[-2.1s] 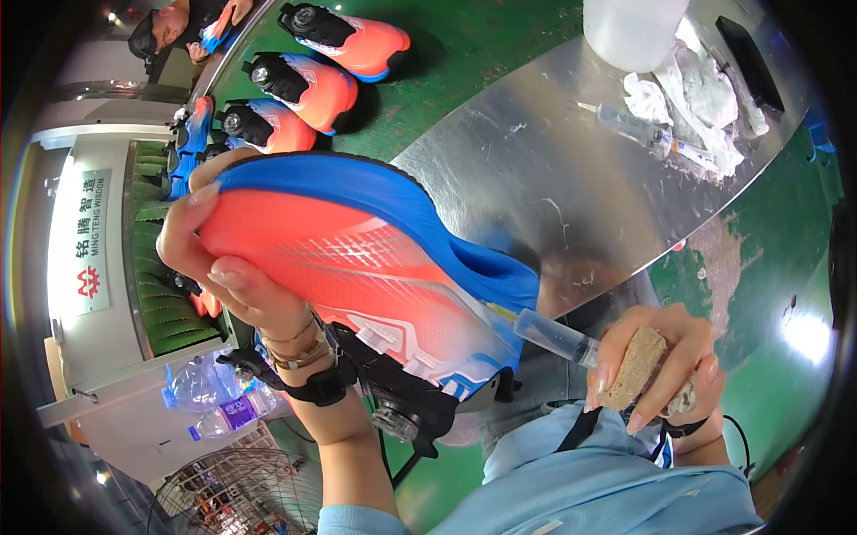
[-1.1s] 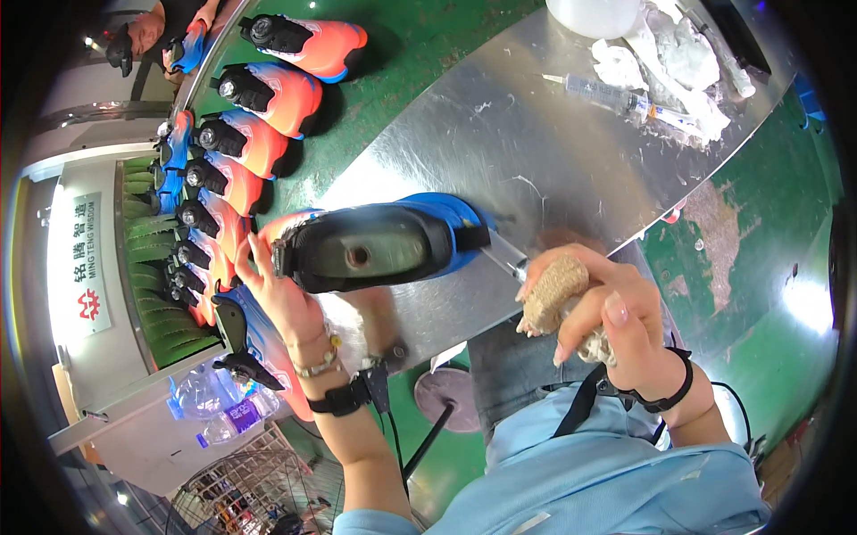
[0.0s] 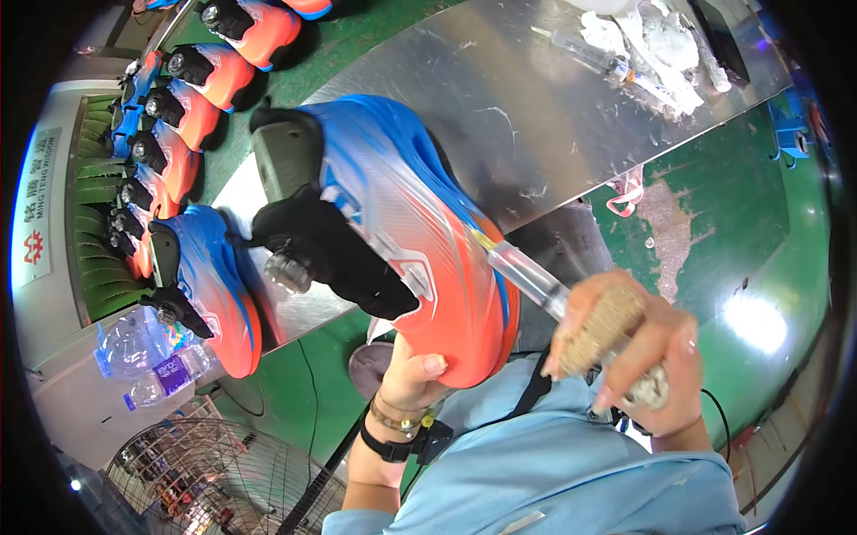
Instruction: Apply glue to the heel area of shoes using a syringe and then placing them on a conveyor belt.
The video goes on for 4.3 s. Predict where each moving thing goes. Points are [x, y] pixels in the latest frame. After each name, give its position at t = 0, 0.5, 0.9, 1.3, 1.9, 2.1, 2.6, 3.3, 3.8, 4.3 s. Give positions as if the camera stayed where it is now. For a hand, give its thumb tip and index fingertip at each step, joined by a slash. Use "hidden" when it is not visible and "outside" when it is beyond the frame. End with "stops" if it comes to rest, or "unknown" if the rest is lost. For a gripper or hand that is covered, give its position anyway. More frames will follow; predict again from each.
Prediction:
glue syringe held with a tan sponge block: [552, 297] [662, 307] [665, 293] [642, 285] [614, 287] [696, 260] [708, 120] [701, 99] [715, 114] [737, 137]
coral and blue sneaker: [391, 241] [441, 182] [448, 161] [442, 108] [454, 95] [464, 109] outside outside outside outside
left hand: [438, 364]/[457, 296] [528, 249]/[540, 171] [541, 192]/[549, 128] [522, 125]/[547, 118] [524, 115]/[544, 115] [524, 174]/[545, 155] [384, 65]/[405, 59] outside outside outside
right hand: [684, 320]/[595, 401] [772, 406]/[671, 446] [725, 437]/[655, 445] [691, 450]/[619, 432] [632, 428]/[598, 401] [690, 411]/[652, 372] [727, 143]/[689, 148] [756, 156]/[706, 165] [771, 177]/[725, 190] [777, 205]/[739, 210]

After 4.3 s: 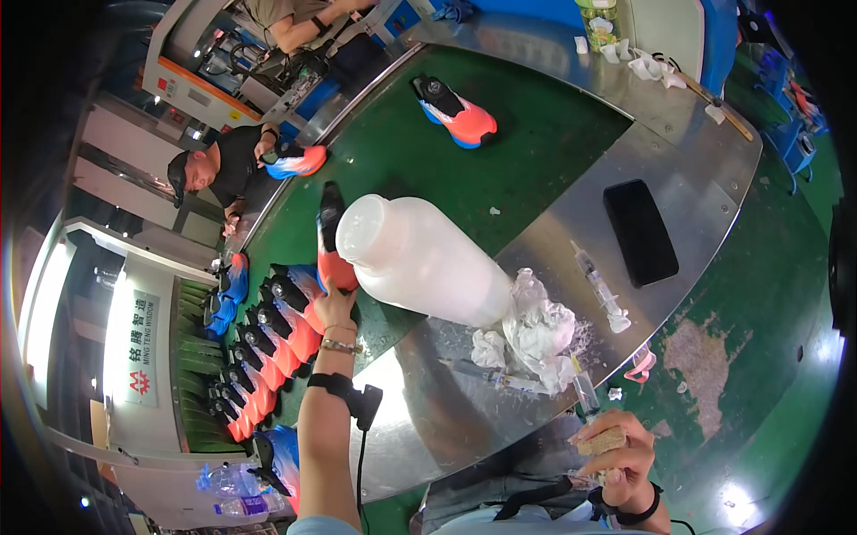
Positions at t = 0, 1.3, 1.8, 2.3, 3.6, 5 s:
glue syringe held with a tan sponge block: [591, 408] [578, 393] [561, 413] [423, 498] [387, 500] [402, 468]
coral and blue sneaker: [455, 112] [426, 156] [348, 486] [293, 490] [296, 466] [353, 433]
left hand: [331, 275]/[340, 282] [401, 192]/[411, 190] [325, 492]/[334, 480] [269, 459]/[270, 433] [262, 463]/[260, 399] [289, 425]/[301, 420]
right hand: [610, 469]/[581, 470] [577, 457]/[562, 453] [582, 453]/[552, 451] outside outside [418, 499]/[420, 509]

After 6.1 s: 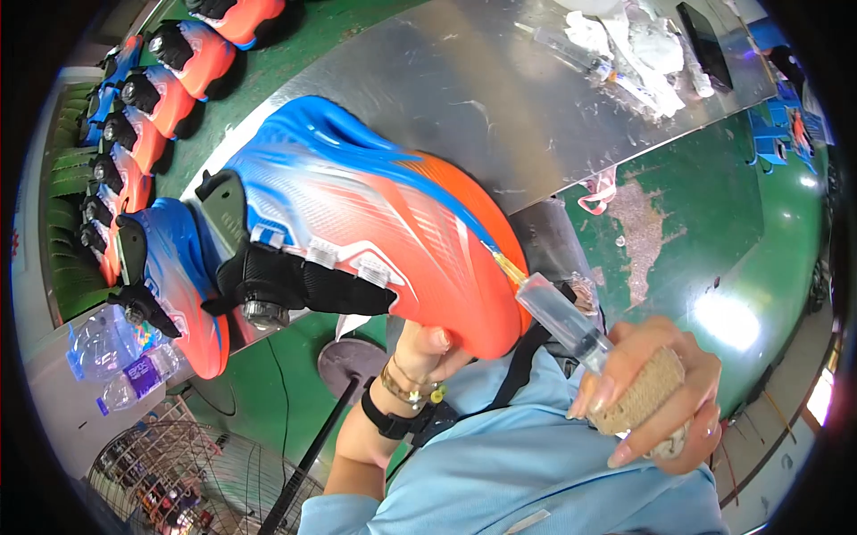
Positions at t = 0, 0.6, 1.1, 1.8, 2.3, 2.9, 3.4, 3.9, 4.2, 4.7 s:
glue syringe held with a tan sponge block: [587, 345] [643, 309] [613, 289] [597, 69] hidden hidden hidden hidden hidden hidden
coral and blue sneaker: [368, 227] [404, 174] [391, 118] [250, 361] [256, 381] outside outside outside outside hidden
coral and blue sneaker: [174, 284] [174, 284] [174, 284] [174, 284] [174, 284] [176, 301] outside outside outside outside
left hand: [432, 340]/[464, 254] [490, 235]/[516, 161] [500, 129]/[520, 124] [375, 341]/[384, 303] [318, 371]/[320, 330] [549, 518]/[536, 511] outside outside outside outside
right hand: [706, 417]/[611, 458] [720, 440]/[624, 466] [630, 438]/[575, 414] [584, 76]/[569, 44] [173, 215]/[123, 218] [169, 245]/[141, 262] outside outside outside outside

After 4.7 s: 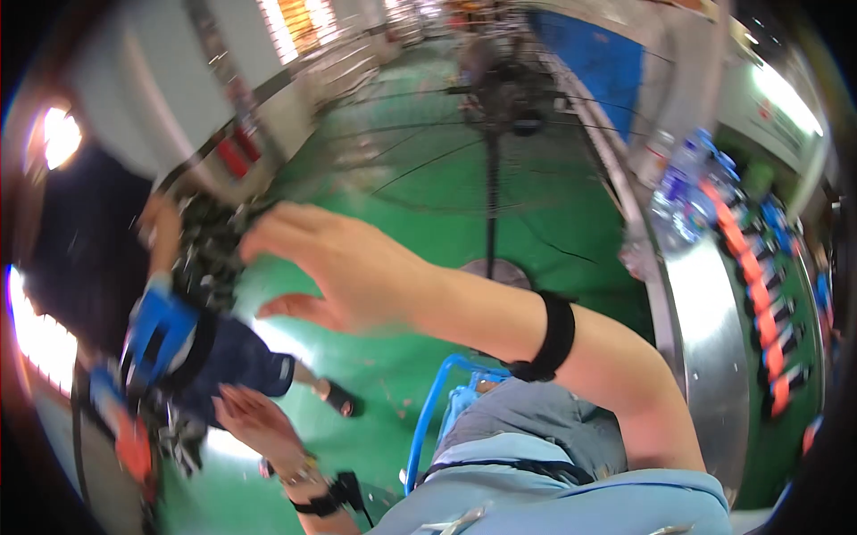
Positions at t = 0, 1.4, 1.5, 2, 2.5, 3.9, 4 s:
glue syringe held with a tan sponge block: hidden [717, 514] [715, 522] outside outside [741, 492] [740, 490]
coral and blue sneaker: hidden hidden hidden hidden [736, 395] [797, 415] [797, 414]
right hand: [275, 317]/[261, 260] [708, 510]/[719, 504] [710, 534]/[724, 525] outside outside unknown

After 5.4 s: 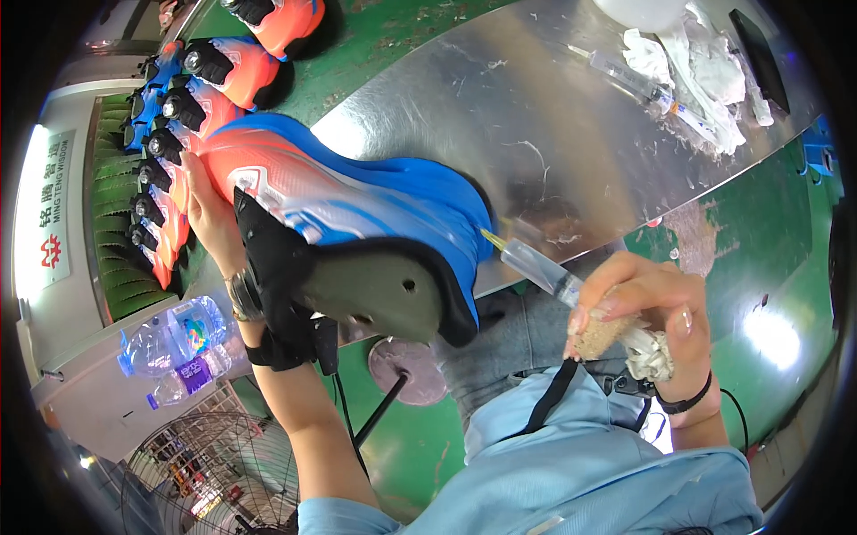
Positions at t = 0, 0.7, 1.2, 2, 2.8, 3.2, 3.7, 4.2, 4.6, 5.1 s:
glue syringe held with a tan sponge block: [565, 288] [526, 286] [554, 374] [686, 373] [637, 367] [731, 327] [771, 258] [773, 171] [780, 182] [789, 198]
coral and blue sneaker: [348, 234] [406, 282] [421, 300] [463, 265] [458, 223] [481, 217] [297, 15] [298, 6] stops
left hand: [205, 169]/[203, 154] [411, 395]/[399, 365] [475, 398]/[484, 328] [543, 276]/[567, 189] [539, 198]/[563, 176] [535, 247]/[546, 216] [280, 57]/[302, 56] outside outside outside
right hand: [694, 306]/[576, 310] [675, 274]/[564, 284] [666, 402]/[592, 386] [761, 495]/[703, 474] [638, 493]/[596, 463] [712, 440]/[690, 395] [773, 263]/[765, 235] [780, 180]/[757, 161] [808, 163]/[781, 156] [796, 218]/[783, 190]

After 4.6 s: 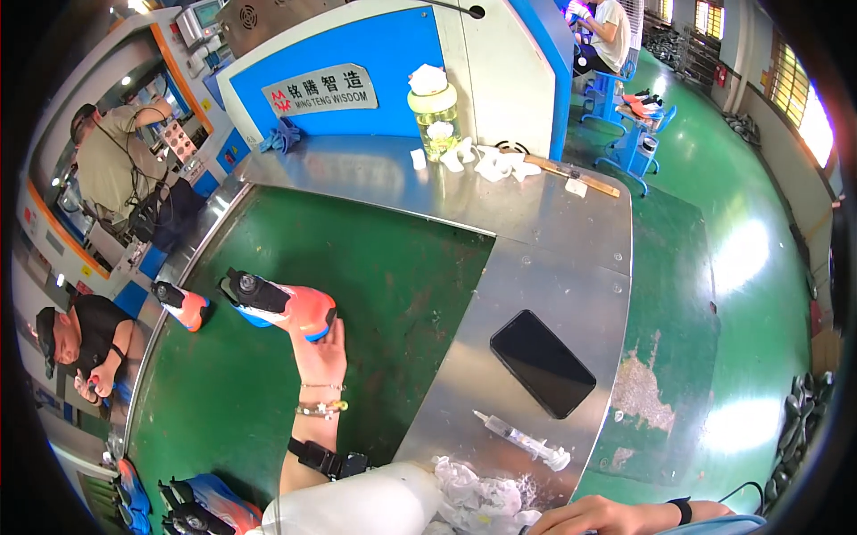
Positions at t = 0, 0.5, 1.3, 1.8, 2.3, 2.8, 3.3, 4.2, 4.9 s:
coral and blue sneaker: [281, 306] [276, 505] hidden hidden hidden hidden outside outside outside
left hand: [286, 316]/[306, 308] [281, 499]/[290, 486] unknown

